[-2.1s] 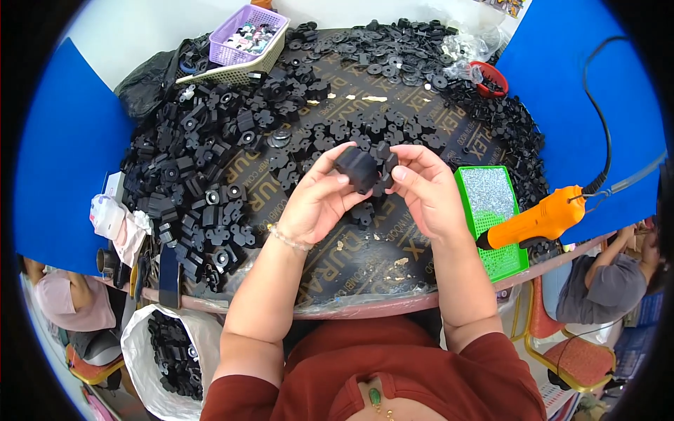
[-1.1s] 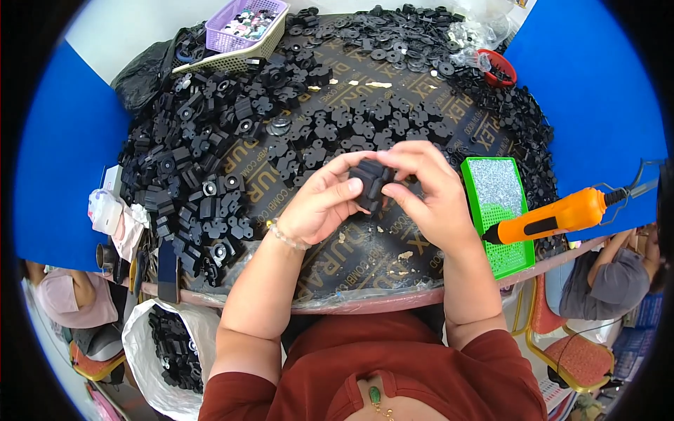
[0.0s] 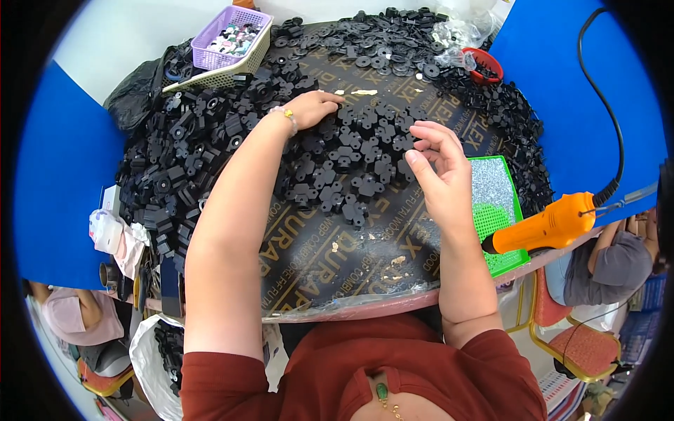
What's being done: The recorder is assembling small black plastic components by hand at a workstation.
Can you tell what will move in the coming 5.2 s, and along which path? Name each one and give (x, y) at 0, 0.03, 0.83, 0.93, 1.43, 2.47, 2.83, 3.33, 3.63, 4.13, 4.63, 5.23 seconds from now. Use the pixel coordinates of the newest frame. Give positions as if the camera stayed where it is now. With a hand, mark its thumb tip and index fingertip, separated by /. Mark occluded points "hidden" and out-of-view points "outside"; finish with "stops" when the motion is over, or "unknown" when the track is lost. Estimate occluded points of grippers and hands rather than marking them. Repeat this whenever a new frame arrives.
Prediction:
black plastic housing block: hidden hidden (287, 101) (304, 114) (304, 168) (319, 171) (325, 176) (335, 173) (331, 179) (357, 201) (368, 208) (371, 208)
handful of small black plastic clips: hidden hidden hidden hidden (502, 109) (415, 216) (402, 229) (396, 217) (396, 217) hidden hidden hidden
small black plastic clip: hidden hidden hidden hidden hidden hidden hidden hidden (397, 246) (381, 205) (388, 208) (392, 207)
left hand: (330, 108)/(339, 99) (329, 106)/(339, 96) (263, 102)/(279, 90) (274, 109)/(305, 103) (281, 169)/(304, 146) (301, 170)/(315, 152) (307, 174)/(323, 155) (323, 183)/(328, 154) (316, 178)/(327, 154) (342, 203)/(353, 170) (355, 212)/(363, 180) (361, 214)/(365, 185)
right hand: (410, 154)/(413, 131) (410, 154)/(413, 131) (492, 109)/(501, 98) (479, 107)/(485, 96) (490, 114)/(501, 103) (409, 240)/(406, 212) (413, 244)/(403, 209) (392, 256)/(404, 245) (393, 243)/(397, 235) (391, 199)/(383, 186) (396, 200)/(388, 188) (396, 203)/(397, 187)

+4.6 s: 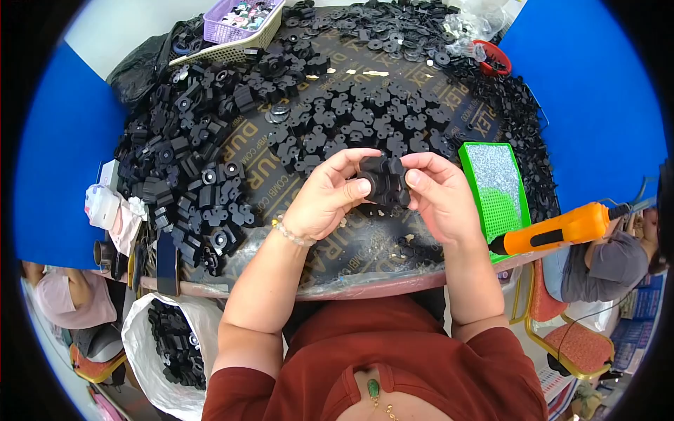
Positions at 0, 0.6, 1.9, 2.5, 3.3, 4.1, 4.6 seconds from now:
black plastic housing block: hidden hidden hidden (291, 194) (343, 193) (302, 184) (302, 184)
small black plastic clip: hidden hidden hidden (413, 194) (412, 185) (445, 183) (414, 201)
left hand: (369, 183)/(377, 153) (375, 186)/(379, 158) (245, 174)/(240, 166) (301, 212)/(287, 164) (329, 190)/(346, 169) (305, 226)/(294, 189) (286, 254)/(267, 221)
right hand: (410, 173)/(402, 161) (411, 176)/(412, 160) (409, 219)/(411, 204) (426, 190)/(419, 187) (424, 174)/(414, 177) (456, 176)/(447, 175) (422, 199)/(415, 192)

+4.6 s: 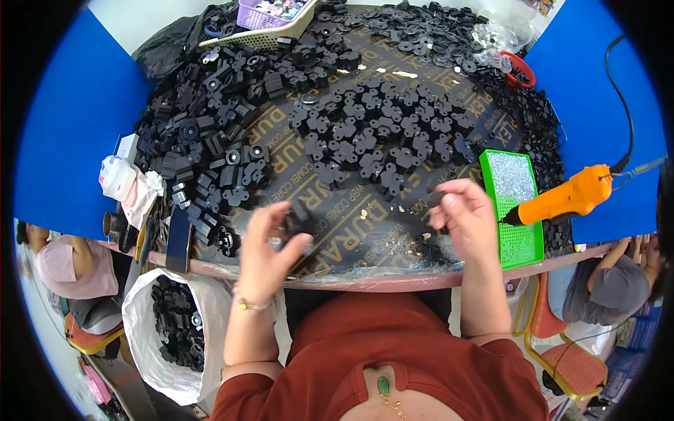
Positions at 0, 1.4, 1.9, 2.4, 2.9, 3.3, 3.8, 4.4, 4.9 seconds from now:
black plastic housing block: (299, 220) (393, 225) hidden hidden hidden hidden hidden hidden hidden
black plastic housing block: hidden hidden hidden (322, 181) (403, 161) (400, 165) (344, 191) (337, 184) (337, 184)
black plastic housing block: hidden hidden hidden hidden hidden (255, 173) (255, 173) (259, 180) (388, 213)
small black plastic clip: hidden hidden hidden (420, 244) (443, 170) (445, 166) (458, 167) (468, 179) (411, 215)
left hand: (304, 240)/(289, 206) (390, 242)/(391, 205) (243, 211)/(242, 182) (308, 192)/(303, 158) (388, 163)/(392, 140) (389, 165)/(399, 143) (347, 216)/(354, 201) (268, 191)/(257, 167) (376, 225)/(379, 188)
right hand: (444, 198)/(437, 190) (409, 237)/(412, 202) (431, 197)/(430, 175) (426, 257)/(430, 241) (448, 180)/(443, 152) (449, 172)/(446, 148) (460, 173)/(460, 151) (468, 189)/(472, 165) (420, 222)/(419, 200)

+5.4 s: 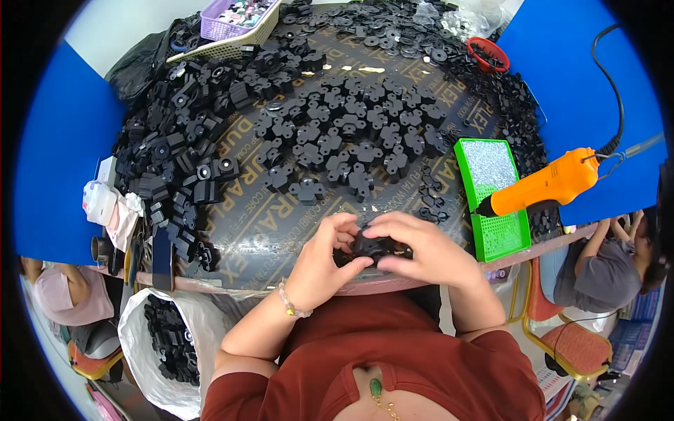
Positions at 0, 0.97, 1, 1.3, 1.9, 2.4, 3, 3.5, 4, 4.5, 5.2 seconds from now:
black plastic housing block: (371, 245) (396, 176) stops
black plastic housing block: (206, 192) (218, 193) (218, 191) (350, 183) (367, 192) (374, 192) (374, 196) (370, 202) (374, 200) (379, 204) (283, 196)
small black plastic clip: hidden hidden hidden (437, 207) (437, 199) (389, 187) (407, 192) (391, 200) (389, 199) (398, 202) hidden
left hand: (368, 262)/(354, 216) (225, 207)/(210, 185) (228, 205)/(211, 183) (340, 195)/(342, 150) (358, 198)/(363, 169) (364, 203)/(367, 174) (364, 206)/(367, 178) (369, 210)/(371, 184) (372, 214)/(372, 183) (372, 214)/(373, 176) (289, 205)/(279, 188)
right hand: (387, 259)/(370, 226) (433, 222)/(437, 212) (433, 224)/(437, 214) (439, 227)/(441, 212) (440, 212)/(441, 199) (399, 204)/(397, 187) (417, 204)/(415, 193) (398, 215)/(399, 206) (396, 207)/(395, 188) (399, 201)/(396, 187) (428, 207)/(431, 182)

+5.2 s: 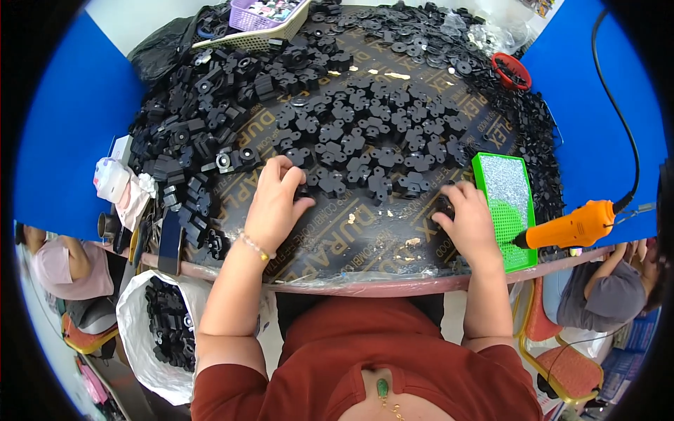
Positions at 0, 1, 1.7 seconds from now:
black plastic housing block: (301, 191) (308, 178) (308, 178)
black plastic housing block: (247, 157) (397, 203) (395, 193)
left hand: (308, 200)/(300, 182) (392, 203)/(402, 176) (384, 193)/(390, 165)
right hand: (443, 217)/(449, 193) (453, 203)/(453, 198) (446, 212)/(448, 191)

